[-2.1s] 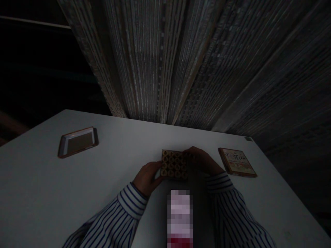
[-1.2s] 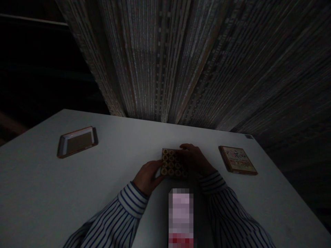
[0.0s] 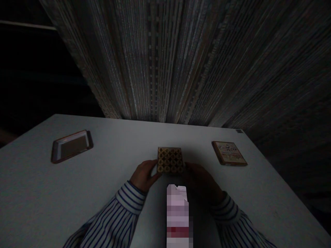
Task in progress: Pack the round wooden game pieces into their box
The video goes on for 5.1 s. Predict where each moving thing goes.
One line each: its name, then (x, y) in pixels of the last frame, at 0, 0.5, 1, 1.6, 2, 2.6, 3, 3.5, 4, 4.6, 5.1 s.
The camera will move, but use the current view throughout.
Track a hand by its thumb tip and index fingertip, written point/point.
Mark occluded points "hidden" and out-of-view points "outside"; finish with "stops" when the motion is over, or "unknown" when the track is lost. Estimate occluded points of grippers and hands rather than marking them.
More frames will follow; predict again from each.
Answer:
printed cardboard box lid: (72, 146) (72, 146) (72, 146) (72, 146) (72, 146) (72, 146) (72, 146) (72, 146) (72, 146) (70, 143) (71, 136)
left hand: (159, 173)/(160, 161) (159, 172)/(160, 162) (157, 171)/(158, 161) (129, 169)/(132, 168) (97, 174)/(101, 169) (47, 182)/(56, 175) (36, 172)/(41, 167) (44, 161)/(55, 160) (50, 160)/(61, 162) (41, 157)/(55, 156) (43, 153)/(55, 151)
right hand: (185, 174)/(180, 166) (182, 172)/(178, 166) (190, 168)/(186, 164) (195, 158)/(191, 156) (177, 152)/(172, 148) (123, 148)/(120, 147) (103, 147)/(103, 151) (84, 150)/(89, 145) unknown

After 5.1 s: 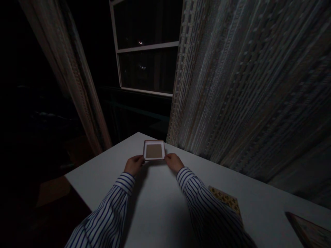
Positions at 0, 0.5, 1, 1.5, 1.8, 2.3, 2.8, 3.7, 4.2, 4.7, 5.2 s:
printed cardboard box lid: (154, 150) (167, 149) (184, 155) (201, 168) (207, 169) (216, 168) (219, 169) (221, 170) stops
left hand: (144, 157)/(146, 157) (158, 159)/(156, 158) (176, 167)/(172, 164) (193, 180)/(188, 175) (199, 181)/(195, 175) (210, 180)/(205, 174) (212, 167)/(208, 166) (210, 156)/(207, 161) (212, 156)/(209, 162) (212, 158)/(208, 160) (212, 160)/(209, 161)
right hand: (165, 157)/(163, 162) (179, 160)/(175, 161) (199, 168)/(194, 167) (219, 185)/(213, 180) (227, 186)/(221, 180) (236, 184)/(229, 179) (242, 184)/(234, 180) (246, 188)/(240, 180) (251, 189)/(244, 178) (253, 189)/(248, 179) (252, 188)/(247, 176)

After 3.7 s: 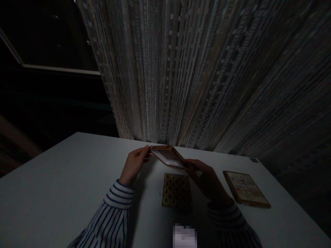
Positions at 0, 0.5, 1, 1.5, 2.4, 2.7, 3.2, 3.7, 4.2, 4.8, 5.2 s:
printed cardboard box lid: (168, 156) (168, 158) (169, 158) (168, 159) (167, 167) (168, 171) (172, 162) (175, 157) (171, 160) (174, 170) (173, 175)
left hand: (151, 145)/(153, 151) (151, 146)/(154, 151) (152, 148)/(154, 149) (153, 150)/(154, 150) (155, 153)/(156, 149) (157, 156)/(160, 151) (154, 149)/(154, 146) (158, 154)/(157, 148) (155, 152)/(153, 145) (159, 156)/(158, 149) (161, 156)/(161, 151)
right hand: (187, 169)/(183, 162) (190, 170)/(183, 161) (192, 169)/(186, 160) (190, 168)/(185, 158) (190, 167)/(188, 156) (187, 169)/(185, 161) (194, 161)/(192, 159) (196, 159)/(194, 157) (191, 168)/(187, 161) (190, 179)/(190, 152) (192, 180)/(190, 157)

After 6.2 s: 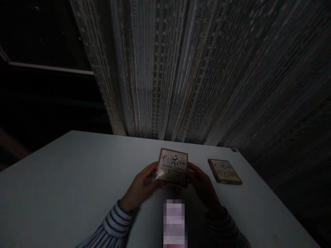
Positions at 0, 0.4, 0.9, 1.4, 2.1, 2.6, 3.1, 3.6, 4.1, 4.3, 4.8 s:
printed cardboard box lid: (172, 167) (171, 170) (170, 171) (170, 173) (169, 173) (169, 174) stops
left hand: (160, 180)/(161, 162) (158, 183)/(158, 168) (159, 187)/(159, 170) (159, 188)/(160, 171) (160, 187)/(161, 172) (160, 187)/(162, 172) (160, 186)/(162, 174) (160, 186)/(160, 172) (159, 187)/(160, 174) (158, 188)/(158, 176) (158, 190)/(159, 179)
right hand: (186, 172)/(183, 162) (180, 190)/(184, 166) (181, 188)/(182, 171) (180, 188)/(179, 173) (178, 188)/(176, 174) (178, 188)/(175, 176) (178, 189)/(175, 175) (178, 189)/(177, 175) (177, 189)/(175, 176) stops

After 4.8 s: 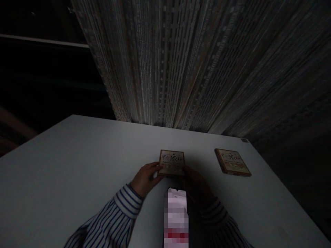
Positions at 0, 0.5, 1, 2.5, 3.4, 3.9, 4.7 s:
left hand: (161, 176)/(163, 166) (161, 176)/(163, 169) (161, 175)/(163, 169) (169, 163)/(170, 154) (159, 159)/(161, 157) (159, 161)/(161, 163) (160, 160)/(160, 158)
right hand: (182, 178)/(180, 166) (182, 178)/(179, 169) (183, 176)/(179, 170) (177, 162)/(173, 154) (182, 165)/(179, 160) (182, 166)/(179, 164) (182, 166)/(179, 165)

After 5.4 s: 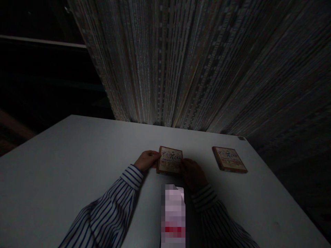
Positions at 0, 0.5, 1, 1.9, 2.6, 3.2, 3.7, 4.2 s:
printed cardboard box lid: (170, 161) (170, 160) (169, 161) (170, 161) (173, 160) (170, 159) (171, 160) (180, 164)
left hand: (161, 155)/(161, 156) (162, 156)/(163, 158) (163, 157)/(162, 158) (163, 157)/(164, 156) (164, 160)/(164, 155) (159, 159)/(159, 154) (160, 160)/(160, 154) (167, 162)/(166, 157)
right hand: (182, 164)/(179, 161) (181, 164)/(179, 161) (182, 164)/(179, 161) (183, 159)/(181, 155) (185, 159)/(184, 154) (184, 159)/(181, 155) (186, 163)/(184, 157) (196, 169)/(193, 163)

